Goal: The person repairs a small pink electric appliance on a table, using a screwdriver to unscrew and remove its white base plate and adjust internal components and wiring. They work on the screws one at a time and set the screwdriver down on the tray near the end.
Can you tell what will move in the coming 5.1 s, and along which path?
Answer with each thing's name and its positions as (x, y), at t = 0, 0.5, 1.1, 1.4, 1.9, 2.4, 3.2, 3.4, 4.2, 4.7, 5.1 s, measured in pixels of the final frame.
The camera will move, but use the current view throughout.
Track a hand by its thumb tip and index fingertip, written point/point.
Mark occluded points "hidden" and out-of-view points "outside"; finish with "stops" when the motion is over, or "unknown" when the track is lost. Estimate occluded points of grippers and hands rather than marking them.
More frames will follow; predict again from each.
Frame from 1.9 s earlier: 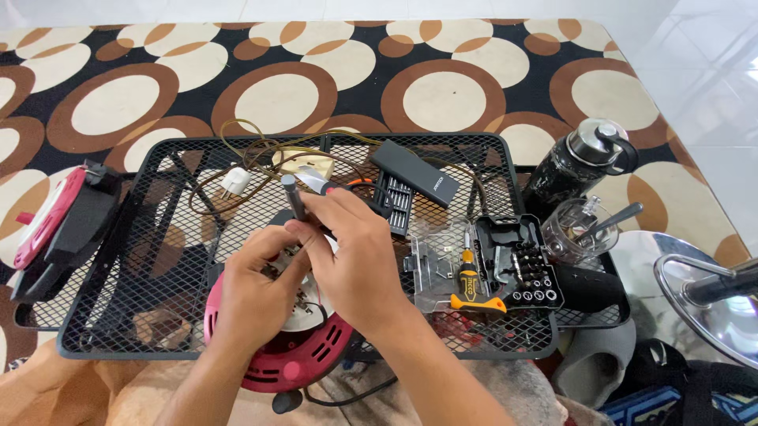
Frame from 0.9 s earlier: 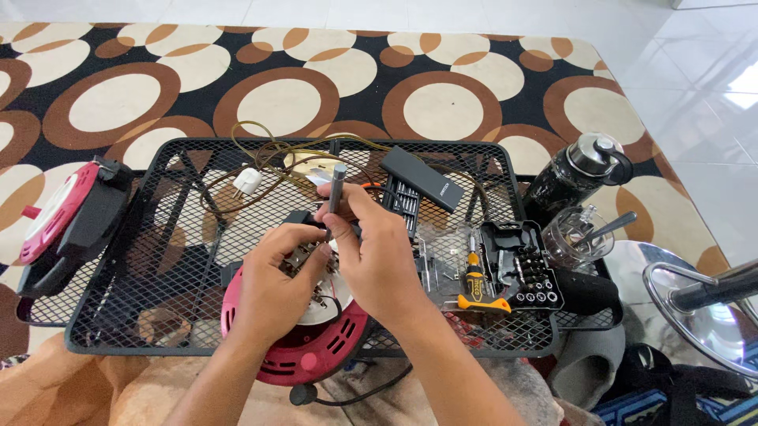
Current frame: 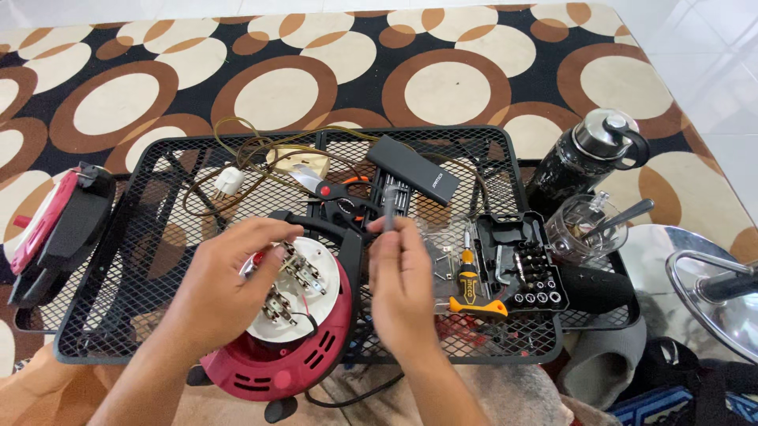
gray precision screwdriver: (390, 213) (294, 236) (277, 255) (301, 244) (463, 281) (429, 304) (442, 274) (440, 270) (460, 274) (430, 292) (394, 297)
pink cable reel with white socket plate: (282, 317) (269, 323) (268, 321) stops
small screwdriver bit: hidden hidden hidden hidden hidden hidden (354, 286) (344, 291) (376, 314) (363, 313) (325, 325)
left hand: (280, 251)/(296, 229) (273, 263)/(276, 236) (273, 264)/(267, 231) (273, 262)/(268, 228) (350, 316)/(356, 280) (418, 310)/(421, 299) (354, 295)/(370, 284) (344, 300)/(362, 293) (365, 328)/(365, 316) (353, 325)/(352, 312) (318, 333)/(321, 311)
right hand: (383, 229)/(369, 229) (283, 264)/(297, 251) (286, 268)/(291, 255) (311, 254)/(314, 241) (446, 287)/(449, 289) (430, 321)/(434, 310) (430, 287)/(436, 293) (434, 281)/(443, 286) (459, 277)/(453, 267) (435, 292)/(430, 280) (384, 301)/(384, 290)

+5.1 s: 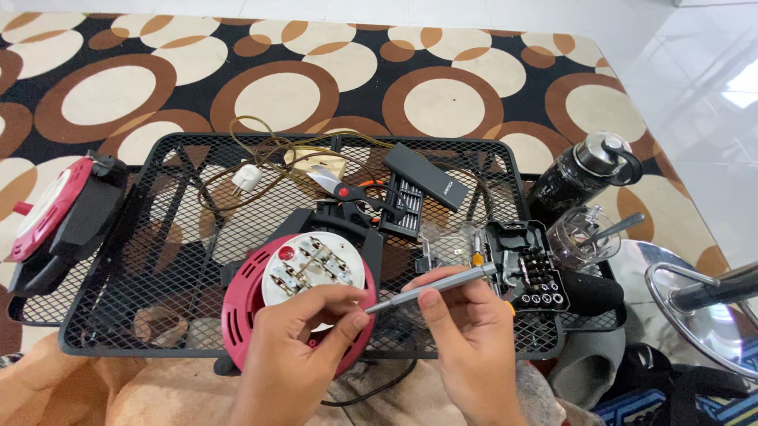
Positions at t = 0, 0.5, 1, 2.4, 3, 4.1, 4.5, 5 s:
gray precision screwdriver: (431, 288) (366, 245) (321, 240) (268, 246) stops
small screwdriver bit: (367, 311) (313, 277) (292, 272) hidden hidden hidden hidden hidden
left hand: (361, 318)/(362, 299) (248, 254)/(258, 236) (278, 276)/(282, 259) (284, 254)/(282, 229) (266, 257)/(290, 252) (278, 238)/(288, 219) (290, 247)/(275, 233) (275, 249)/(285, 214)
right hand: (423, 290)/(421, 281) (348, 252)/(347, 252) (306, 251)/(316, 247) (279, 273)/(285, 256) (290, 271)/(288, 252) (285, 276)/(285, 252) (279, 260)/(295, 246) (285, 268)/(276, 242)

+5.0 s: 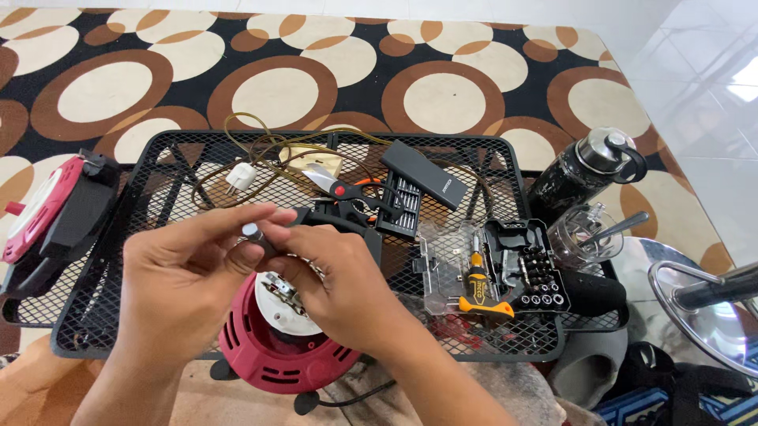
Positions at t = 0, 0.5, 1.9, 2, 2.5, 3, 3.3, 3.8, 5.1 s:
gray precision screwdriver: (258, 238) (265, 235) (258, 241) (262, 245) (242, 252) (253, 240) (260, 244) (254, 244) (473, 276)
left hand: (260, 244)/(271, 207) (278, 247)/(272, 227) (262, 251)/(283, 221) (267, 247)/(294, 220) (277, 255)/(259, 241) (277, 245)/(252, 238) (261, 251)/(274, 219) (281, 258)/(266, 244) (288, 291)/(279, 281)
right hand: (271, 263)/(262, 236) (269, 267)/(279, 252) (275, 275)/(274, 258) (274, 276)/(269, 268) (272, 275)/(262, 259) (281, 288)/(266, 252) (275, 277)/(272, 257) (270, 289)/(273, 252) (449, 288)/(458, 261)

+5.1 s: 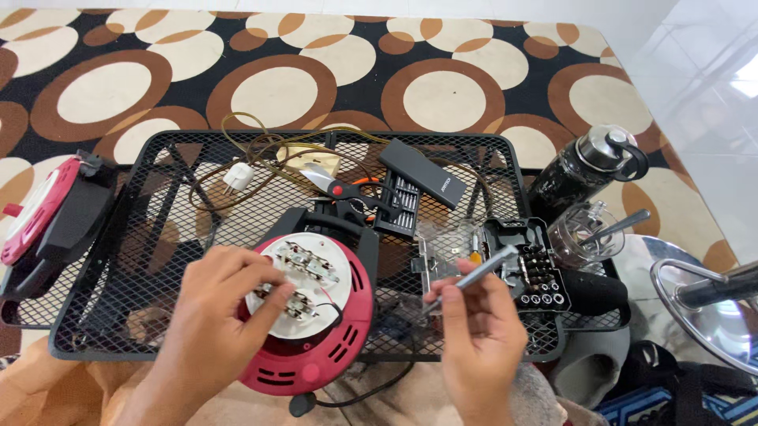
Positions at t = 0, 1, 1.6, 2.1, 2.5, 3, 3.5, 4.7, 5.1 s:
gray precision screwdriver: (474, 277) (505, 283) (526, 275) (522, 281) (484, 289) (299, 261) (292, 253) (304, 246) (311, 241)
small screwdriver bit: (424, 311) (465, 321) hidden hidden hidden hidden hidden hidden hidden
left hand: (287, 292)/(278, 282) (259, 294)/(251, 285) (419, 333)/(433, 316) (443, 338)/(455, 298) (288, 334)/(233, 281) (309, 324)/(262, 256) (294, 311)/(265, 253) (276, 270)/(281, 268) (285, 278)/(284, 269)
right hand: (449, 288)/(459, 261) (489, 295)/(493, 269) (517, 294)/(512, 271) (513, 301)/(511, 281) (470, 296)/(464, 283) (304, 275)/(300, 260) (303, 264)/(304, 261) (319, 260)/(326, 251) (327, 258)/(328, 245)

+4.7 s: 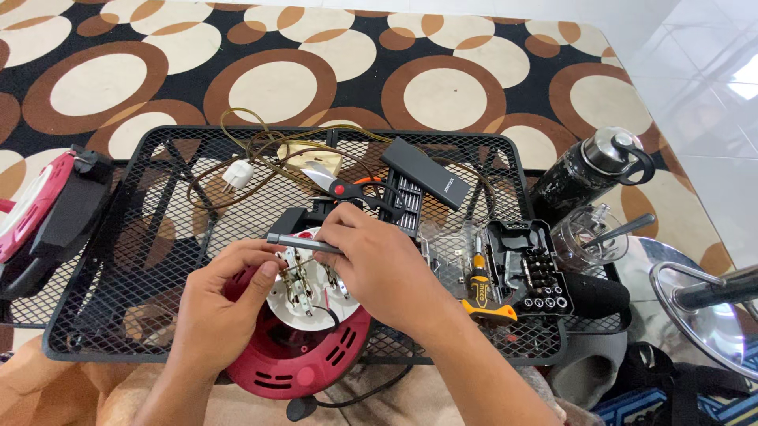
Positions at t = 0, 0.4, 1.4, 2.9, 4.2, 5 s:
gray precision screwdriver: (306, 244) (313, 239) (328, 244) (438, 280) (435, 277) (358, 296)
left hand: (276, 268)/(281, 265) (285, 275)/(285, 266) (294, 281)/(290, 268) (291, 278)/(287, 269) (262, 268)/(257, 263) (326, 311)/(323, 261)
right hand: (320, 258)/(328, 249) (328, 256)/(330, 243) (328, 264)/(336, 248) (450, 307)/(448, 283) (440, 293)/(447, 277) (352, 306)/(359, 294)

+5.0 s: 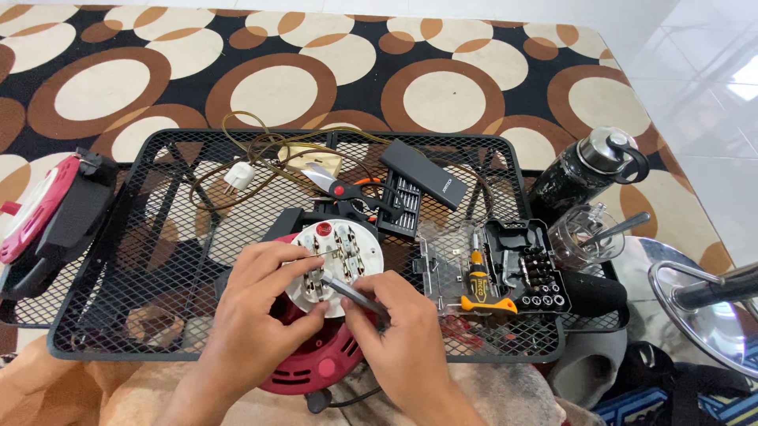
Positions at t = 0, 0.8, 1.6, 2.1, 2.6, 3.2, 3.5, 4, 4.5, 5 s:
gray precision screwdriver: (353, 295) (379, 281) (419, 260) (408, 325) (398, 324) (408, 323) (396, 334) (398, 349) (390, 344) (408, 311)
small screwdriver bit: hidden hidden hidden (354, 295) (352, 285) (367, 280) (362, 286) (369, 290) (360, 289) (355, 285)
left hand: (322, 310)/(318, 261) (334, 281)/(337, 258) (331, 272)/(336, 256) (336, 278)/(337, 259) (335, 279)/(338, 258) (339, 282)/(346, 261) stops
right hand: (347, 305)/(354, 293) (360, 293)/(370, 289) (419, 270)/(406, 271) (399, 327)/(400, 319) (387, 324)/(389, 312) (395, 319)/(398, 306) (385, 336)/(391, 321) (387, 351)/(396, 338) (380, 345)/(387, 331) (408, 307)/(394, 303)

